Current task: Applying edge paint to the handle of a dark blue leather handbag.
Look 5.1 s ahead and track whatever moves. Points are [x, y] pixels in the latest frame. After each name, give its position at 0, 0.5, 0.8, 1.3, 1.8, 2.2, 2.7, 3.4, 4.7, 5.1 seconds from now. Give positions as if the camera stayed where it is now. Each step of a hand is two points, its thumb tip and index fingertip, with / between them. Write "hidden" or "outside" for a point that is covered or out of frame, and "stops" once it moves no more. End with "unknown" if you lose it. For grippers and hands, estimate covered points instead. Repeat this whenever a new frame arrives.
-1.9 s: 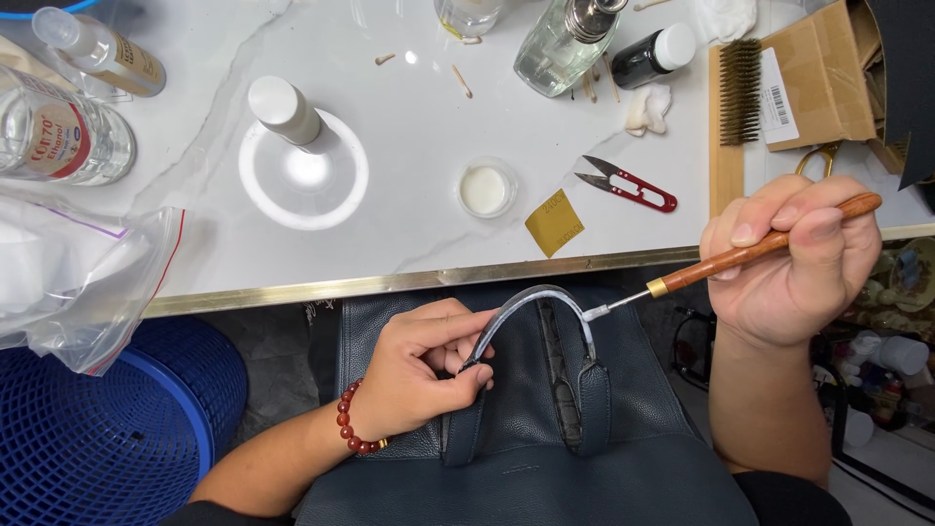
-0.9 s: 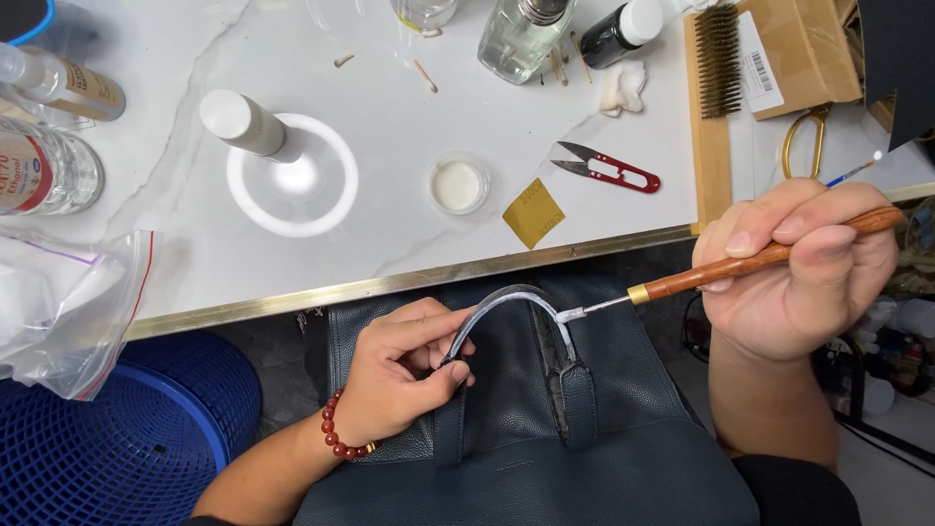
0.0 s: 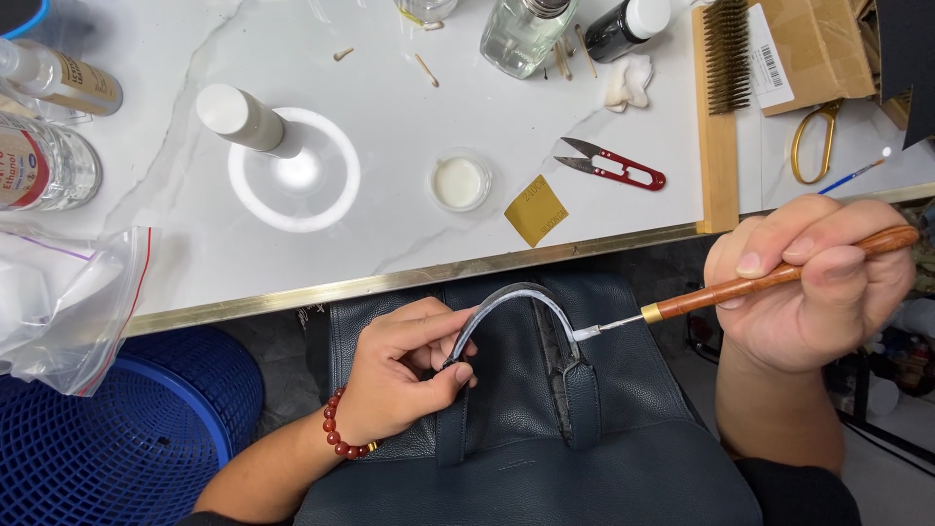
wooden-handled edge paint applicator: [739, 288] [736, 298] [737, 307] [735, 312] [735, 312] [733, 299] [736, 313] [736, 312] [745, 249] [737, 239]
right hand: [838, 257]/[804, 250] [832, 271]/[796, 263] [838, 279]/[797, 271] [832, 287]/[796, 277] [834, 282]/[794, 274] [832, 273]/[795, 264] [835, 285]/[796, 275] [840, 286]/[797, 274] [868, 194]/[819, 198] [847, 177]/[804, 187]

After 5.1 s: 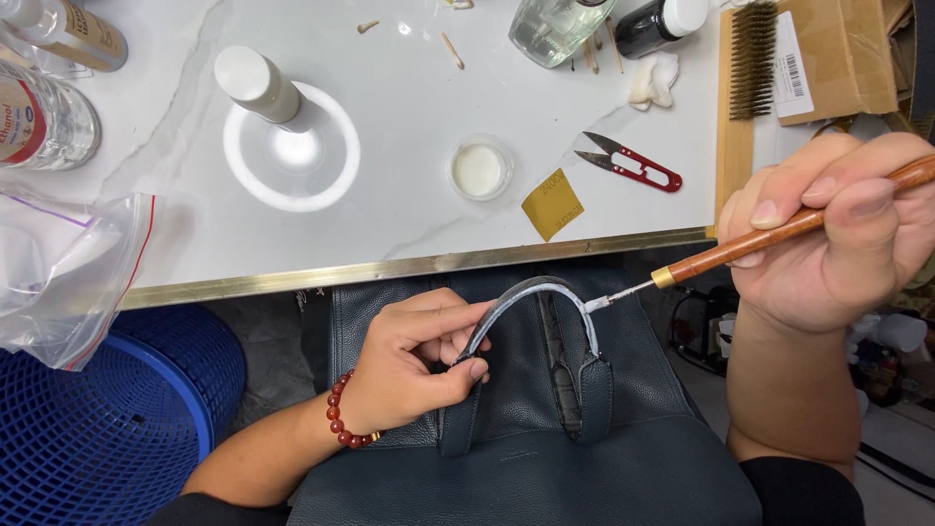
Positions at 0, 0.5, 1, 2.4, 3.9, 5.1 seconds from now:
wooden-handled edge paint applicator: [757, 241] [756, 231] [757, 287] [638, 345] [592, 347] [584, 344]
left hand: [478, 368]/[497, 308] [482, 380]/[500, 315] [481, 372]/[494, 309] [481, 348]/[477, 285] [484, 358]/[483, 298] [486, 361]/[486, 299]
right hand: [871, 185]/[825, 193] [885, 170]/[831, 173] [918, 277]/[863, 273] [677, 369]/[650, 326] [606, 354]/[614, 334] [595, 357]/[605, 335]

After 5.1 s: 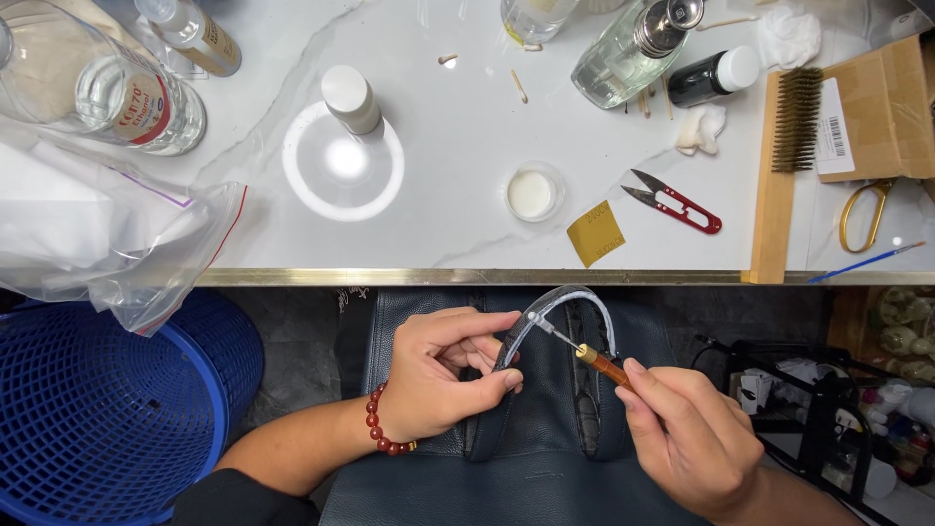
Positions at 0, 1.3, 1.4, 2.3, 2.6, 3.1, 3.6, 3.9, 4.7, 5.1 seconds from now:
wooden-handled edge paint applicator: [611, 370] [621, 365] [610, 373] [596, 396] [614, 377] [621, 369] [633, 357] [615, 365] [629, 355] [600, 378]
right hand: [620, 383]/[633, 363] [634, 378]/[644, 361] [623, 383]/[635, 366] [612, 406]/[620, 384] [632, 385]/[641, 364] [636, 380]/[646, 357] [647, 367]/[661, 350] [629, 377]/[640, 359] [644, 365]/[655, 348] [617, 391]/[625, 368]

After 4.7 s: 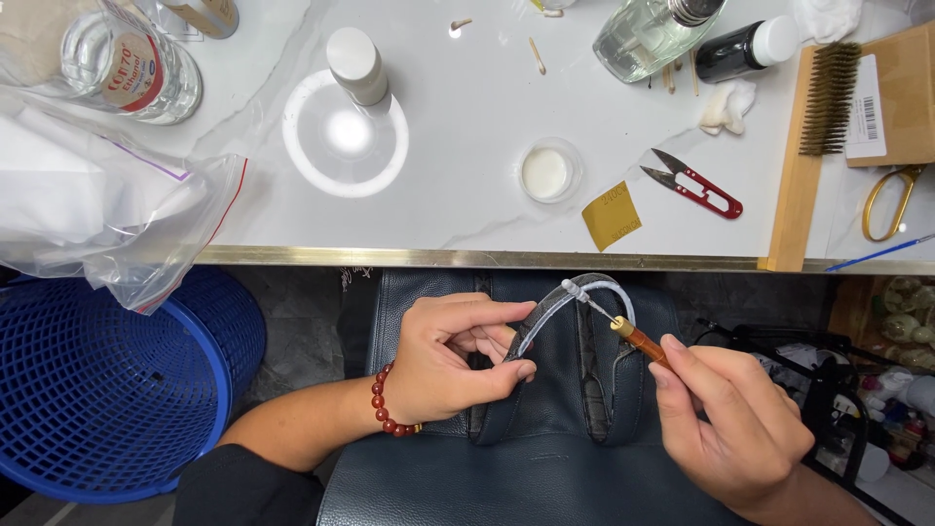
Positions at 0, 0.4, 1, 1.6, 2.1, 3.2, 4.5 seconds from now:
wooden-handled edge paint applicator: [643, 343] [612, 366] [616, 377] [621, 384] [630, 377] [636, 381] [670, 359]
right hand: [658, 355]/[671, 338] [629, 380]/[640, 356] [633, 388]/[645, 366] [644, 395]/[652, 376] [655, 387]/[662, 370] [660, 398]/[671, 381] [689, 375]/[705, 354]

